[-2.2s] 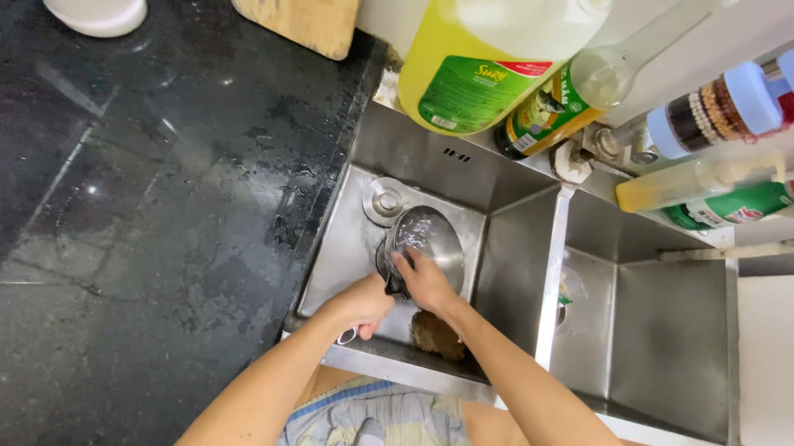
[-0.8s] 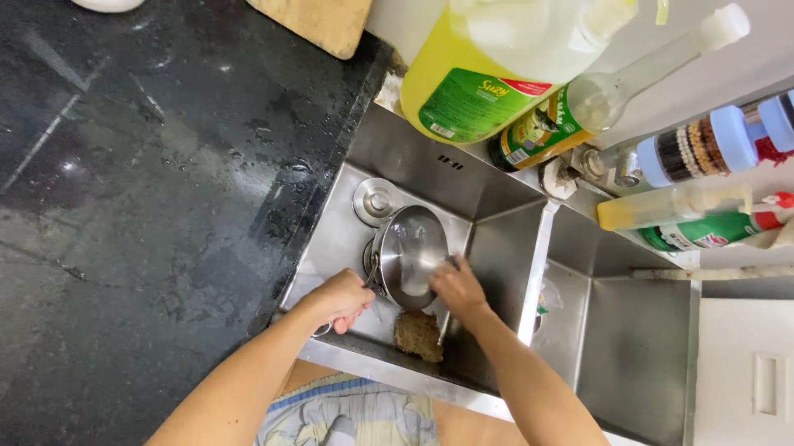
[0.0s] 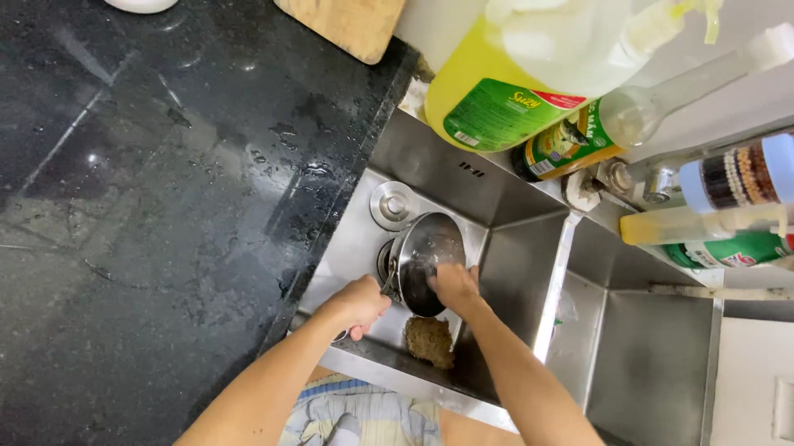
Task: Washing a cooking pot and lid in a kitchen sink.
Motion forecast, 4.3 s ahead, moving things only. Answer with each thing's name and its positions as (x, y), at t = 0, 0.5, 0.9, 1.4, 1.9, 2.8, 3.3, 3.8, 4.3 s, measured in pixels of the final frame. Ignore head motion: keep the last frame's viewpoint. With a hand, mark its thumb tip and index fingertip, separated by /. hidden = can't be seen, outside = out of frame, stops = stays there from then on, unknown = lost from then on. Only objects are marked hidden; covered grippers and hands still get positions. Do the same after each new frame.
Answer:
stainless steel pan with long handle: (427, 263) (425, 256) (420, 249) (423, 250) (422, 265) (434, 335) (532, 421) (739, 331) outside
dark steel wool scrubber: (435, 278) (419, 293) (407, 264) (478, 264) (470, 246) stops
brown scouring sponge: (429, 341) (429, 341) (429, 341) (429, 341) (422, 351) outside hidden hidden hidden
left hand: (385, 303)/(375, 311) (384, 298)/(367, 319) (378, 295)/(365, 312) (381, 303)/(371, 302) (346, 301)/(346, 288) (346, 429)/(334, 440) outside outside outside
right hand: (431, 283)/(437, 279) (412, 294)/(421, 285) (403, 267)/(412, 246) (474, 263)/(489, 256) (419, 373)/(428, 326) (538, 364)/(521, 338) outside outside (785, 207)/(753, 191)

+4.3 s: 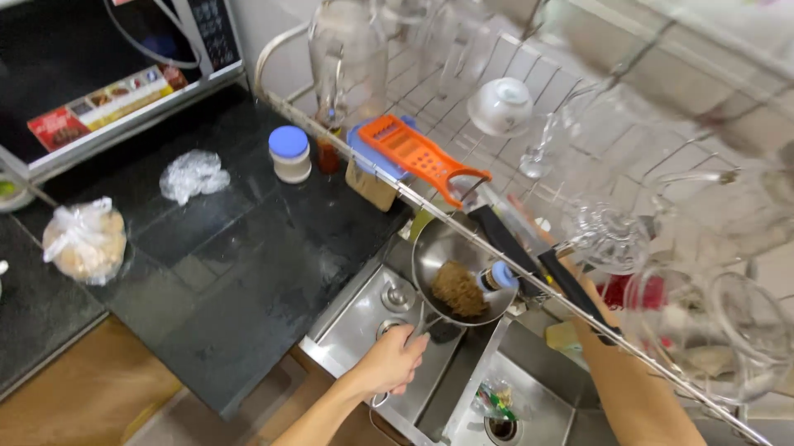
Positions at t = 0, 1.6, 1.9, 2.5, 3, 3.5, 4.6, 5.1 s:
stainless steel pan with long handle: (463, 269) hidden hidden hidden (350, 324) (280, 296) (300, 263) (301, 261)
brown scouring sponge: (458, 289) (458, 289) (458, 289) (458, 289) (140, 336) (180, 254) (231, 206) (228, 199)
right hand: (490, 283)/(491, 279) (520, 200)/(510, 179) (513, 193)/(510, 180) (559, 298)/(556, 276) (319, 359)/(338, 326) (286, 304)/(309, 291) (303, 299)/(310, 288) (308, 279)/(315, 263)

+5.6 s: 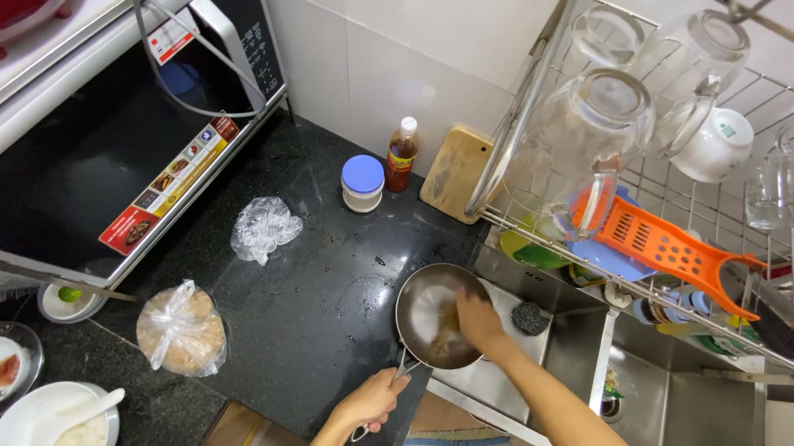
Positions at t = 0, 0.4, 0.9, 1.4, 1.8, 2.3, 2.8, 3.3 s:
stainless steel pan with long handle: (443, 316) (446, 308) (449, 308) (449, 307) (446, 307) (452, 312) (506, 357) (527, 373)
brown scouring sponge: (449, 325) (438, 334) (454, 317) (452, 288) (459, 315) (443, 344) (507, 330) (548, 353)
left hand: (405, 377)/(400, 389) (410, 371)/(405, 383) (411, 370)/(409, 383) (412, 371)/(412, 380) (412, 369)/(409, 383) (423, 381)/(414, 391) (465, 421)/(457, 409) (486, 436)/(475, 421)
right hand: (462, 308)/(459, 296) (442, 336)/(436, 326) (429, 332)/(435, 327) (440, 305)/(441, 287) (461, 323)/(462, 308) (440, 351)/(447, 349) (510, 335)/(520, 316) (546, 370)/(551, 350)

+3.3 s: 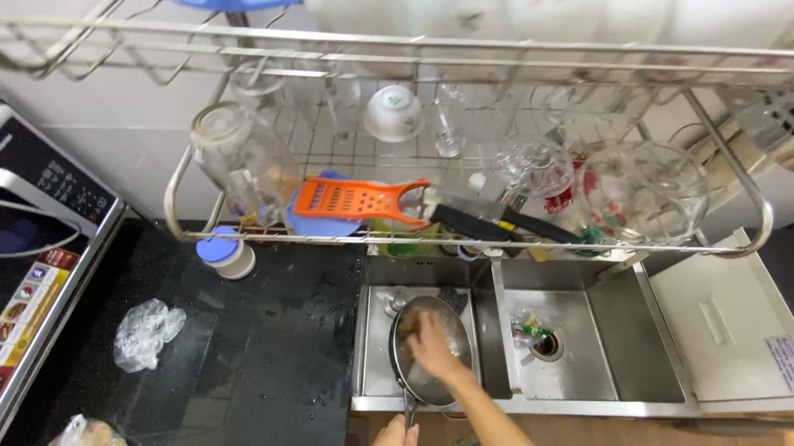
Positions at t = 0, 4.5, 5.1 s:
brown scouring sponge: (409, 326) (388, 357) (405, 377)
left hand: (413, 425)/(402, 418) (395, 408)/(394, 418) (404, 398)/(406, 402)
right hand: (412, 341)/(414, 322) (378, 367)/(393, 340) (410, 395)/(405, 361)

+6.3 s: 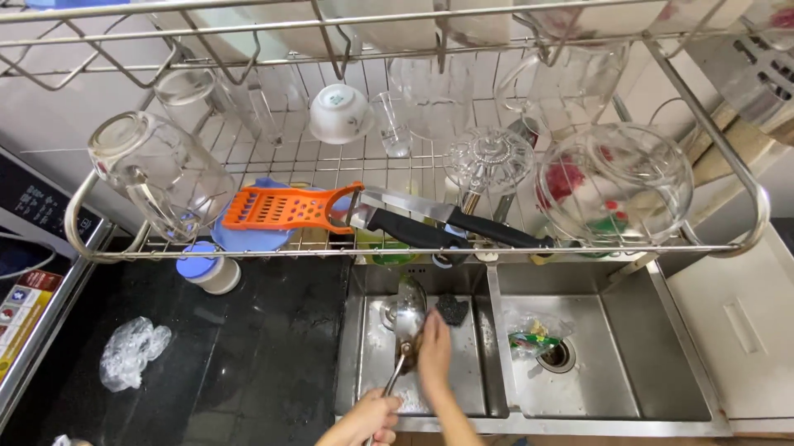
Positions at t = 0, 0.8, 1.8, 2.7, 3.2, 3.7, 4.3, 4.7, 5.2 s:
stainless steel pan with long handle: (409, 317) (406, 344) (405, 366) (410, 346) (389, 352) (396, 350) (405, 348) (411, 359) (436, 378)
brown scouring sponge: hidden hidden hidden hidden (420, 356) (388, 342) (400, 379) (410, 384) (453, 373)
left hand: (400, 403)/(394, 400) (383, 426)/(374, 431) outside (378, 435)/(377, 438) (379, 421)/(370, 428) unknown
right hand: (430, 315)/(430, 305) (406, 291)/(400, 287) (409, 312)/(403, 314) (441, 310)/(427, 311) (410, 352)/(412, 339) (389, 345)/(394, 330) (387, 376)/(386, 368) (397, 390)/(397, 383) (426, 383)/(431, 359)

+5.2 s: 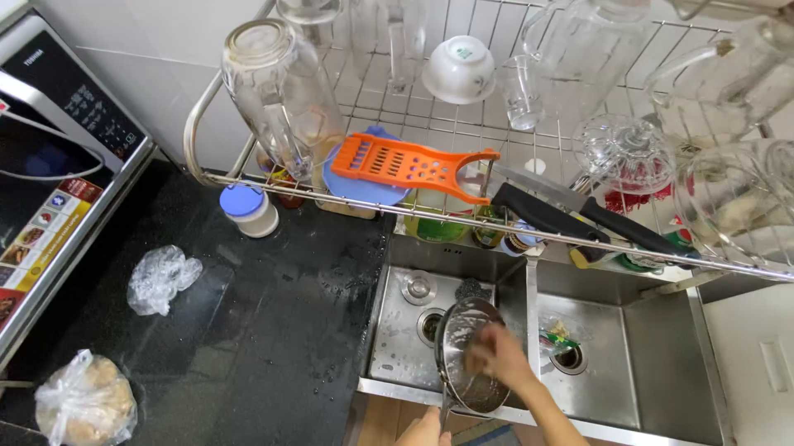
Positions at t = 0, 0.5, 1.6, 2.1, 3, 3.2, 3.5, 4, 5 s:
stainless steel pan with long handle: (473, 356) (484, 352) (461, 346) (420, 319) (461, 312) (452, 327) (441, 296) (438, 309) (440, 300)
brown scouring sponge: (478, 354) (482, 325) (429, 355) (475, 381) stops
left hand: (446, 432)/(436, 404) (450, 411)/(455, 433) (428, 426)/(416, 401) (404, 399)/(389, 382) (453, 383)/(441, 369) (441, 382)/(434, 372) (431, 358)/(417, 351) (437, 363)/(426, 355) (441, 337)/(433, 343)
right hand: (468, 358)/(475, 336) (474, 325)/(485, 318) (439, 360)/(436, 354) (496, 357)/(494, 341) (457, 276)/(452, 280) (451, 269)/(449, 270) (470, 263)/(465, 262) (463, 273)/(459, 273) (468, 316)/(468, 320)

